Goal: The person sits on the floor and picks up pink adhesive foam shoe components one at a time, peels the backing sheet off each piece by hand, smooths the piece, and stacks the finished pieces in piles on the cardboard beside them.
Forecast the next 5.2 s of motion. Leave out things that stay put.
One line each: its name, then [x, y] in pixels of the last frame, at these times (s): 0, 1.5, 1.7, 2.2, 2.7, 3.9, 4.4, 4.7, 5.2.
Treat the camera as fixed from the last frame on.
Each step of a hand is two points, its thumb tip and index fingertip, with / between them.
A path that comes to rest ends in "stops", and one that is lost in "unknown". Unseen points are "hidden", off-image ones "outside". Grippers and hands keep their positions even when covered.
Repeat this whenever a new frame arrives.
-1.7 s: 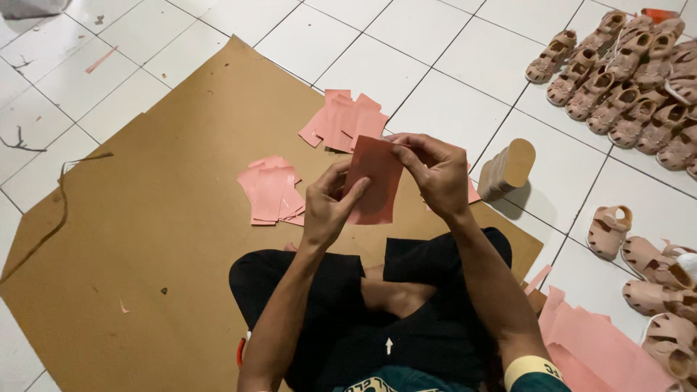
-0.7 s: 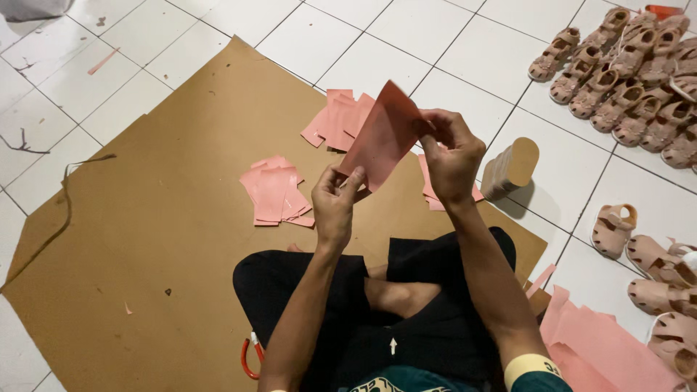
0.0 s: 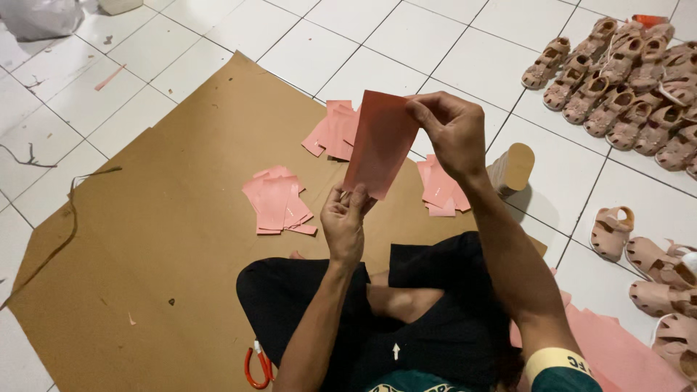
pink sheet with insole stuck on: [380, 144] [352, 172] [377, 186] [377, 200] [378, 205] [369, 154] [372, 180] [383, 159] [383, 137]
left hand: [361, 191]/[359, 183] [341, 184]/[337, 178] [343, 198]/[340, 190] [376, 197]/[372, 186] [374, 195]/[372, 180] [335, 172]/[332, 170] [355, 191]/[357, 187] [366, 202]/[367, 188] [367, 191]/[364, 170]
right hand: [410, 104]/[407, 104] [393, 160]/[391, 150] [403, 154]/[396, 148] [394, 160]/[384, 158] [394, 174]/[389, 164] [409, 156]/[418, 139] [399, 162]/[397, 155] [406, 126]/[401, 126] [410, 107]/[403, 95]

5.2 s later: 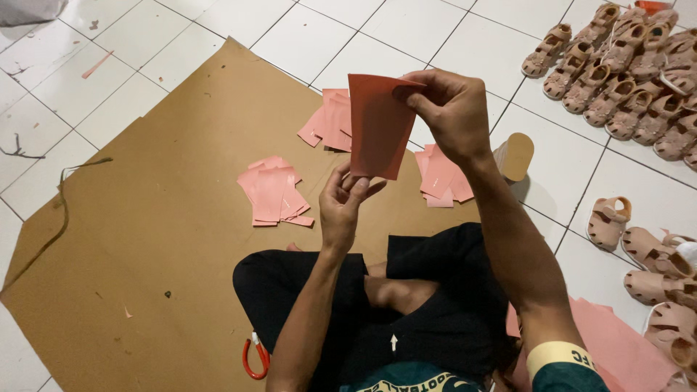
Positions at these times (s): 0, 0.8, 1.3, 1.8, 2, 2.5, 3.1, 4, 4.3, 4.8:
pink sheet with insole stuck on: [380, 125] [366, 166] [367, 191] [372, 194] [374, 195] [364, 133] [382, 150] [372, 202] [372, 215] [373, 206]
left hand: [364, 181]/[361, 160] [328, 151]/[329, 141] [369, 185]/[365, 176] [368, 188]/[370, 169] [376, 185]/[373, 170] [331, 169]/[327, 162] [367, 194]/[373, 186] [375, 241]/[373, 218] [376, 244]/[375, 225] [377, 247]/[376, 223]
right hand: [408, 95]/[401, 82] [396, 156]/[416, 116] [382, 165]/[386, 152] [390, 153]/[389, 150] [391, 155]/[391, 155] [401, 136]/[414, 115] [415, 125]/[411, 113] [381, 185]/[385, 181] [383, 203]/[383, 198] [381, 187]/[386, 186]

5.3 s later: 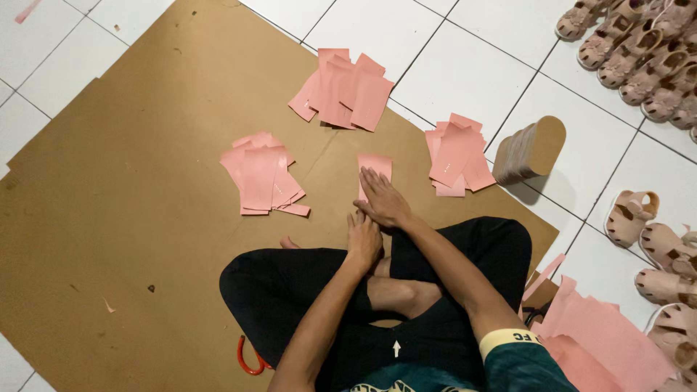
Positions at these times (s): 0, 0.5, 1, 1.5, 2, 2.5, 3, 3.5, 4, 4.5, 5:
pink sheet with insole stuck on: [375, 174] [373, 188] [381, 178] [383, 178] [387, 176] [381, 166] [386, 176] [379, 193] [390, 176] [389, 178] [380, 151]
left hand: [377, 235]/[374, 214] [378, 194]/[377, 174] [364, 205]/[358, 183] [373, 221]/[371, 195] [378, 227]/[373, 198] [379, 202]/[372, 179] [384, 217]/[380, 191] [387, 222]/[378, 200] [384, 230]/[382, 206] [384, 213]/[375, 192] [379, 177]/[381, 173]
right hand: [357, 202]/[364, 171] [454, 157]/[429, 151] [358, 215]/[371, 182] [355, 214]/[366, 184] [356, 208]/[370, 176] [399, 187]/[409, 162] [358, 213]/[370, 181] [373, 162]/[387, 141] [361, 194]/[368, 166] [400, 170]/[410, 151] [411, 181]/[403, 181]

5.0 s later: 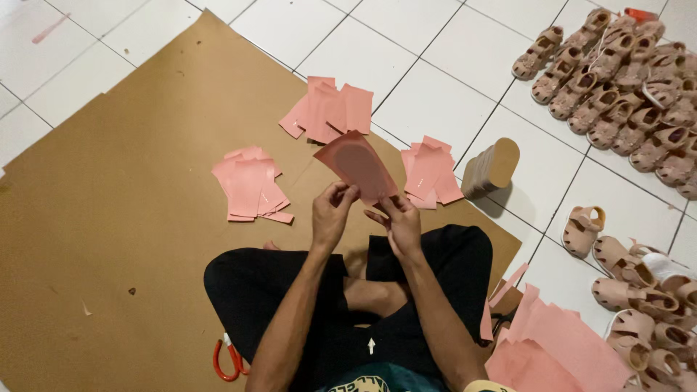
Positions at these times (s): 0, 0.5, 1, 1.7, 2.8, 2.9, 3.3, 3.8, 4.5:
pink sheet with insole stuck on: [357, 167] [361, 153] [373, 154] [377, 152] [392, 162] [373, 175] [370, 194] [371, 189] [367, 194]
left hand: [355, 189]/[357, 186] [352, 197]/[356, 188] [351, 196]/[362, 193] [361, 204]/[360, 187] [368, 259]/[352, 224] [368, 246]/[352, 223] [360, 252]/[360, 219] [368, 245]/[363, 212] [377, 231]/[355, 210]
right hand: [385, 195]/[379, 195] [383, 195]/[379, 188] [391, 196]/[382, 191] [392, 199]/[385, 194] [357, 193]/[371, 172] [358, 198]/[364, 178] [341, 226]/[351, 196] [345, 220]/[356, 193] [409, 160]/[396, 151]

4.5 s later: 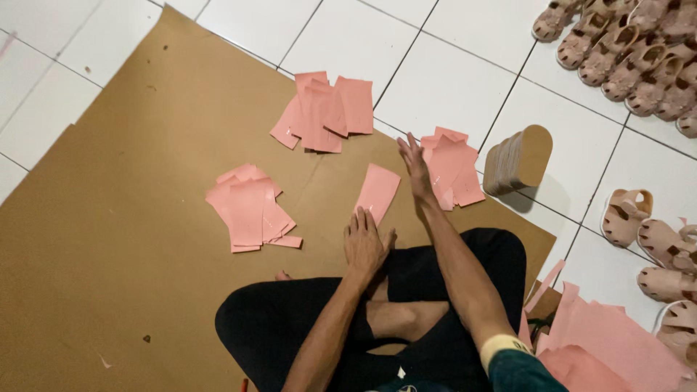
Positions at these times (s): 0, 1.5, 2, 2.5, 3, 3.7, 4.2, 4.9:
pink sheet with insole stuck on: [376, 195] [362, 203] [461, 165] stops
pink sheet with pale back: [445, 200] [445, 200] [445, 200] [403, 199] [363, 198] [361, 200] [366, 202] [368, 200]
pink adhesive sheet: [247, 213] [247, 213] [247, 213] [247, 213] [247, 213] [244, 191] [249, 206] [249, 206]
left hand: [390, 231]/[364, 210] [353, 220]/[342, 195] [390, 218]/[385, 207] [446, 173]/[443, 171] [348, 204]/[344, 194] [257, 199]/[245, 199] [342, 215]/[336, 209] [355, 223]/[342, 209]
right hand: [419, 151]/[403, 139] [378, 191]/[382, 198] [471, 167]/[475, 158] [450, 192]/[447, 180] [412, 191]/[423, 169] [354, 232]/[354, 206] [494, 163]/[507, 156] [500, 150]/[540, 133]

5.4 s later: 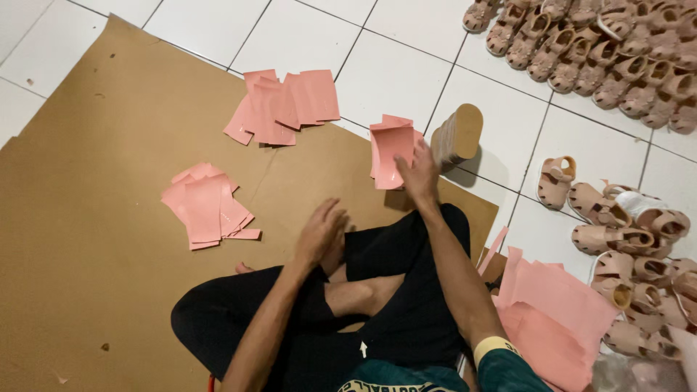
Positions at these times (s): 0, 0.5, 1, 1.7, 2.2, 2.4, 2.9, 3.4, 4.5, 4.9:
pink adhesive sheet: [203, 210] [203, 199] [195, 194] [309, 181] [325, 196] [331, 195] [327, 191] [327, 190] [322, 185] [324, 184]
brown cardboard insole: [467, 131] [468, 125] [350, 145] [374, 164] [370, 182] [356, 210] [354, 228] [351, 228] [332, 179] [327, 183]
left hand: [341, 222]/[341, 209] [224, 212]/[202, 212] [211, 204]/[203, 215] [302, 184]/[303, 170] [302, 200]/[304, 182] [315, 194]/[311, 182] [309, 188]/[279, 173] [309, 198]/[297, 175] [308, 219]/[308, 198] [308, 221]/[307, 198]
right hand: [397, 156]/[421, 139] [458, 132]/[469, 127] [347, 151]/[350, 146] [375, 160]/[382, 153] [382, 175]/[384, 169] [364, 187]/[359, 184] [352, 211]/[345, 193] [351, 211]/[347, 193] [344, 169]/[354, 162] [338, 173]/[347, 165]

